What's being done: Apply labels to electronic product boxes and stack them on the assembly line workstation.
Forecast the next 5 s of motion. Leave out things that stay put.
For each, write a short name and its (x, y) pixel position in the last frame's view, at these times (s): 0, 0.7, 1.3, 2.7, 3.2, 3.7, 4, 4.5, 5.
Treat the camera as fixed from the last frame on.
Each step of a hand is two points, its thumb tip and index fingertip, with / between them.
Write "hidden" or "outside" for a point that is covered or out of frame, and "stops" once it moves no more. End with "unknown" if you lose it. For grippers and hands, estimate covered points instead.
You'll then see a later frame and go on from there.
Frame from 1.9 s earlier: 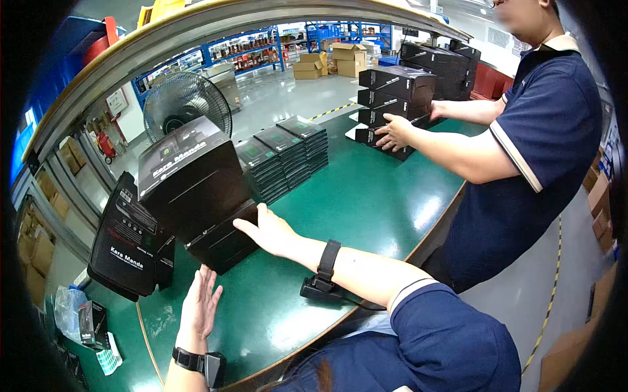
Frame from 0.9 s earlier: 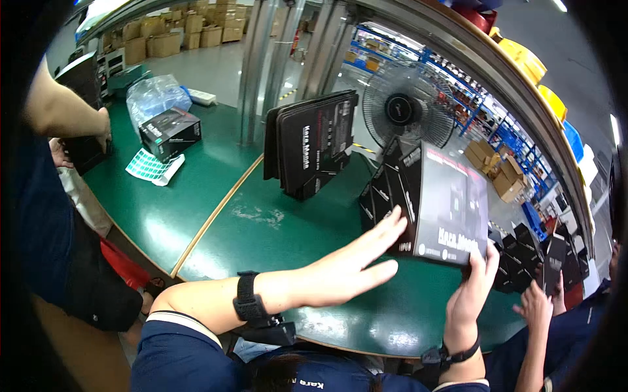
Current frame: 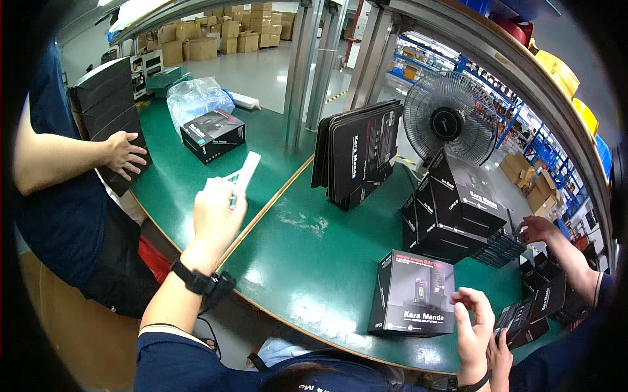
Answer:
black Kara Manda battery box: (414, 294) (414, 294) (414, 294) (414, 294) (414, 294) (414, 294) (414, 294) (412, 296) (375, 290)
sheet of green labels: (240, 176) (382, 367) (402, 356) (399, 356) (397, 365) (397, 363) (397, 364) (397, 364) (369, 366)
small green label: hidden hidden (418, 331) (449, 323) (458, 333) (455, 330) (454, 331) (450, 330) (422, 342)
left hand: (239, 194)/(232, 197) (382, 340)/(390, 313) (392, 328)/(392, 329) (386, 327)/(385, 333) (389, 340)/(380, 344) (386, 340)/(378, 344) (386, 340)/(378, 345) (387, 341)/(378, 345) (355, 332)/(350, 335)
right hand: (456, 308)/(461, 290) (404, 343)/(396, 325) (407, 333)/(412, 325) (435, 328)/(439, 322) (452, 330)/(451, 328) (447, 328)/(446, 326) (445, 327)/(446, 325) (443, 331)/(451, 318) (408, 330)/(421, 309)

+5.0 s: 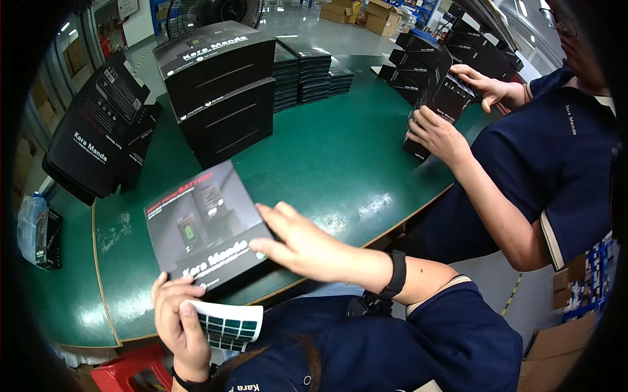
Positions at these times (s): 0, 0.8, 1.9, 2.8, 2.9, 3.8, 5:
black Kara Manda battery box: (204, 227) (74, 274) stops
black Kara Manda battery box: (216, 64) (210, 58) (200, 228) (218, 223) stops
sheet of green labels: (229, 325) (107, 263) (199, 307) (207, 311) (214, 318) (228, 301) (241, 313)
small green label: (260, 254) hidden (78, 283) stops
small green label: hidden hidden hidden hidden hidden (233, 249) (283, 253)
left hand: (187, 301)/(196, 304) (67, 219)/(93, 202) (154, 267)/(163, 263) (207, 305)/(178, 260) (212, 301)/(196, 284) (202, 272)/(200, 265) (231, 300)/(226, 293)
right hand: (253, 244)/(258, 204) (246, 36)/(249, 41) (236, 229)/(239, 181) (241, 282)/(228, 267) (244, 277)/(235, 268) (246, 254)/(235, 246) (291, 247)/(283, 245)

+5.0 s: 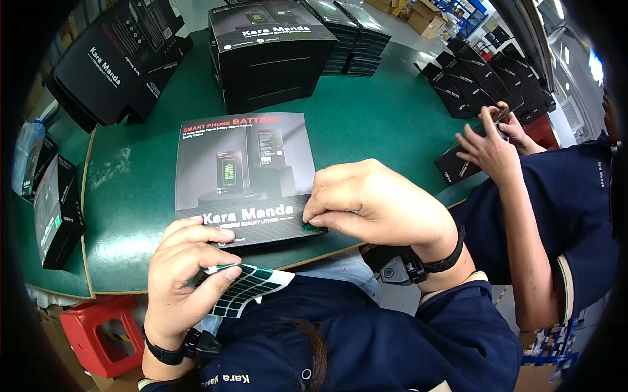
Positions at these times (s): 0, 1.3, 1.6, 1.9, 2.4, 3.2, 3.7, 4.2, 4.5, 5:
black Kara Manda battery box: (245, 179) (245, 179) (245, 179) (245, 179) (245, 179) (195, 180) (154, 165) (122, 207) stops
black Kara Manda battery box: (463, 160) (463, 160) (463, 160) (463, 160) (463, 160) (463, 160) (410, 156) (370, 160) (326, 153) (312, 141)
sheet of green labels: (245, 288) (249, 288) (249, 288) (249, 288) (249, 288) (219, 303) (144, 254) (146, 269) (211, 287) (293, 266)
small green label: (311, 227) (316, 222) (316, 224) (316, 225) (313, 227) hidden hidden hidden hidden (103, 275)
right hand: (323, 222)/(313, 218) (321, 220)/(317, 216) (321, 221)/(318, 217) (322, 222)/(318, 216) (319, 232)/(309, 215) (214, 261)/(173, 203) (406, 140)/(420, 106) (389, 169)/(414, 148) (367, 191)/(377, 152) (311, 216)/(307, 193)

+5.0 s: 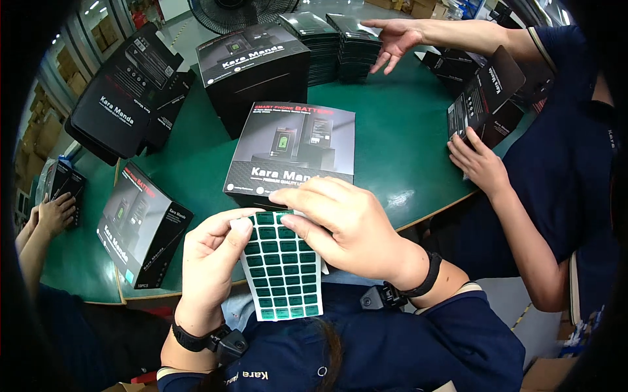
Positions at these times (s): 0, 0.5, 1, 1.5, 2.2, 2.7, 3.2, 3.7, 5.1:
black Kara Manda battery box: (252, 61) (252, 61) (252, 61) (252, 61) (252, 61) (252, 61) (250, 61) (288, 151) (200, 174)
black Kara Manda battery box: (245, 106) (245, 106) (245, 106) (245, 106) (245, 106) (245, 106) (245, 106) (245, 106) (302, 138)
black Kara Manda battery box: (292, 154) (292, 154) (292, 154) (292, 154) (294, 152) (144, 205) (78, 210) stops
sheet of green labels: (282, 267) (283, 266) (281, 276) (280, 272) (280, 270) (182, 280) (163, 214) (239, 295) (238, 245)
small green label: hidden (294, 218) (337, 166) (342, 203) (339, 202) hidden hidden hidden hidden
left hand: (248, 225)/(257, 209) (261, 234)/(271, 218) (263, 250)/(270, 235) (268, 243)/(275, 237) (265, 242)/(271, 237) (137, 248)/(141, 241) (126, 159)/(144, 145) (207, 241)/(222, 247) (196, 223)/(199, 214)
right hand: (294, 221)/(288, 200) (304, 221)/(301, 211) (352, 172)/(351, 166) (349, 191)/(348, 195) (339, 192)/(366, 135) (186, 221)/(200, 180) (289, 49)/(283, 71) (340, 196)/(343, 169) (324, 197)/(330, 137)

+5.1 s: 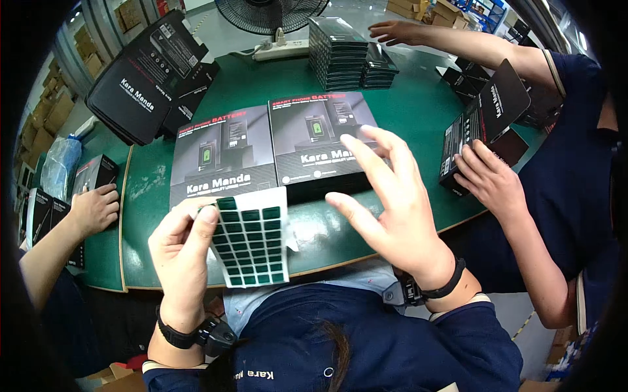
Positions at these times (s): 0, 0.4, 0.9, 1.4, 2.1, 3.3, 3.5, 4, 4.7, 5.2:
sheet of green labels: (251, 238) (274, 289) (263, 277) (257, 276) (267, 271) (273, 298) (274, 290) (280, 291) (284, 294) (265, 270)
small green label: hidden hidden (242, 237) (250, 191) (257, 193) (260, 196) stops
left hand: (211, 212)/(216, 204) (243, 239)/(256, 234) (241, 240)/(247, 239) (243, 243)/(247, 243) (250, 241)/(255, 240) (249, 242)/(262, 237) (252, 240)/(257, 236) (259, 243)/(259, 253) (248, 217)/(258, 230) (238, 218)/(235, 226)
right hand: (340, 198)/(351, 141) (286, 240)/(271, 230) (264, 231)/(261, 225) (259, 182)/(263, 180) (268, 186)/(274, 183) (268, 247)/(268, 237) (272, 243)/(273, 235) (276, 245)/(282, 241) (280, 246)/(280, 242) (348, 159)/(374, 115)

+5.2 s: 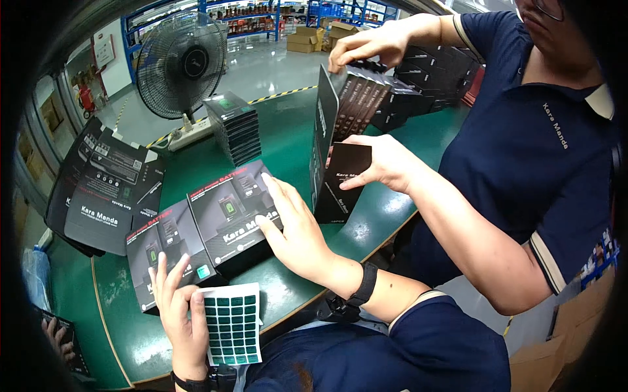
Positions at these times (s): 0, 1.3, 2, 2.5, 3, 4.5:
black Kara Manda battery box: (169, 255) (166, 254) (152, 264) (104, 312) (104, 312) hidden
sheet of green labels: (232, 323) (256, 316) (250, 319) (262, 317) stops
small green label: (203, 272) hidden hidden (115, 336) hidden hidden
small green label: hidden (274, 196) (288, 218) (288, 218) (288, 218) (287, 223)
left hand: (197, 290)/(198, 297) (225, 293)/(222, 302) (211, 295)/(211, 306) (237, 297)/(234, 308) stops
right hand: (262, 221)/(268, 179) (282, 204)/(274, 192) (288, 214)/(289, 215) (288, 214)/(288, 214) (287, 214)/(289, 213) (282, 212)/(287, 188)

